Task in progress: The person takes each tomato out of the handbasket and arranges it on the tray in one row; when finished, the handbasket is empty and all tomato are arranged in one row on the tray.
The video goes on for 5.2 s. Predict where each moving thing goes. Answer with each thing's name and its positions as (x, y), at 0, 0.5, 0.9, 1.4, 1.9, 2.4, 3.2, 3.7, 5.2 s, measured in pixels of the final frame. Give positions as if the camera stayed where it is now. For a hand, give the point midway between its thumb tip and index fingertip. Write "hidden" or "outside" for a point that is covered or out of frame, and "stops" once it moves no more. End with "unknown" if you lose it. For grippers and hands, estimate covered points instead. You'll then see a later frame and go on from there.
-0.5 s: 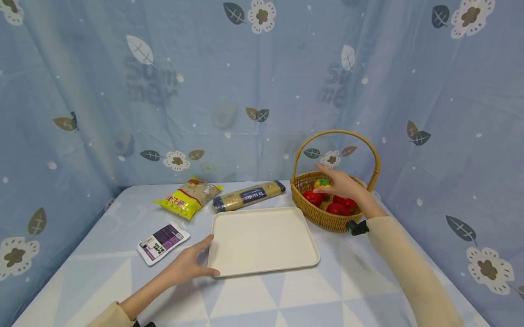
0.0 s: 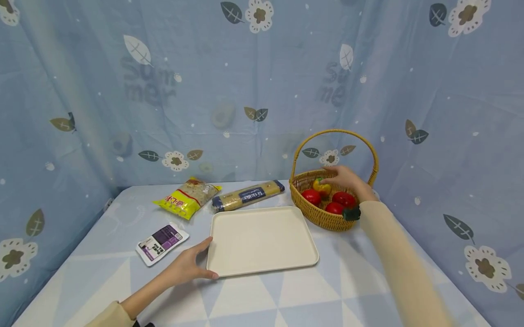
yellow-red tomato with green stem: (322, 187) (322, 187) (322, 187) (322, 187) (322, 185) (324, 185) (326, 182) (325, 182) (300, 188)
right hand: (319, 175) (323, 178) (321, 181) (321, 183) (322, 186) (324, 184) (327, 180) (324, 180) (302, 188)

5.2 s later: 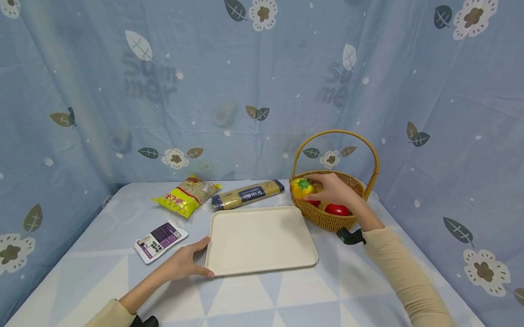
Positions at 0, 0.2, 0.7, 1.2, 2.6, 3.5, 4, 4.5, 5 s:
yellow-red tomato with green stem: (301, 189) (297, 192) (285, 198) (268, 203) (239, 228) (226, 233) stops
right hand: (302, 189) (297, 192) (285, 198) (267, 202) (239, 226) (226, 232) stops

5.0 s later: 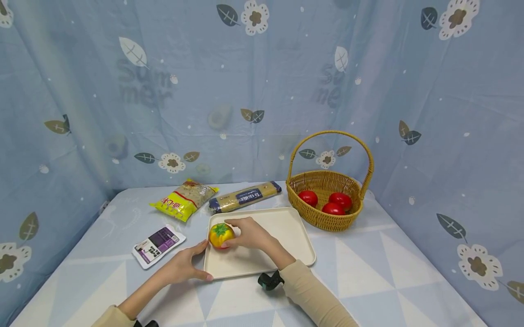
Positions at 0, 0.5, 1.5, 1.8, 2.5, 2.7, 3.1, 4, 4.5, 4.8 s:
right hand: (221, 234) (227, 229) (244, 223) (252, 220) (269, 216) (274, 213) (280, 210) (296, 200) (302, 194) (303, 191)

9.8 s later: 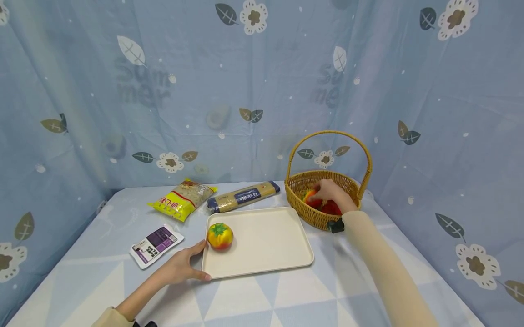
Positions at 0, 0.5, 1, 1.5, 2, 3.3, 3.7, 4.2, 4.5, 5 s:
yellow-red tomato with green stem: (314, 198) (314, 199) (314, 196) (312, 189) (305, 188) (290, 202) (283, 210) (271, 220) (263, 228) (254, 232)
right hand: (309, 195) (311, 197) (311, 195) (309, 187) (303, 186) (291, 201) (284, 209) (272, 219) (265, 226) (254, 230)

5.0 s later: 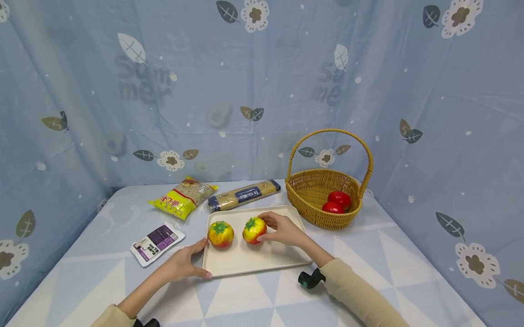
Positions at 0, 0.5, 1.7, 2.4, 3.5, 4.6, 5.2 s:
right hand: (255, 229) (249, 230) (248, 230) (250, 229) (278, 217) (305, 199) (315, 199)

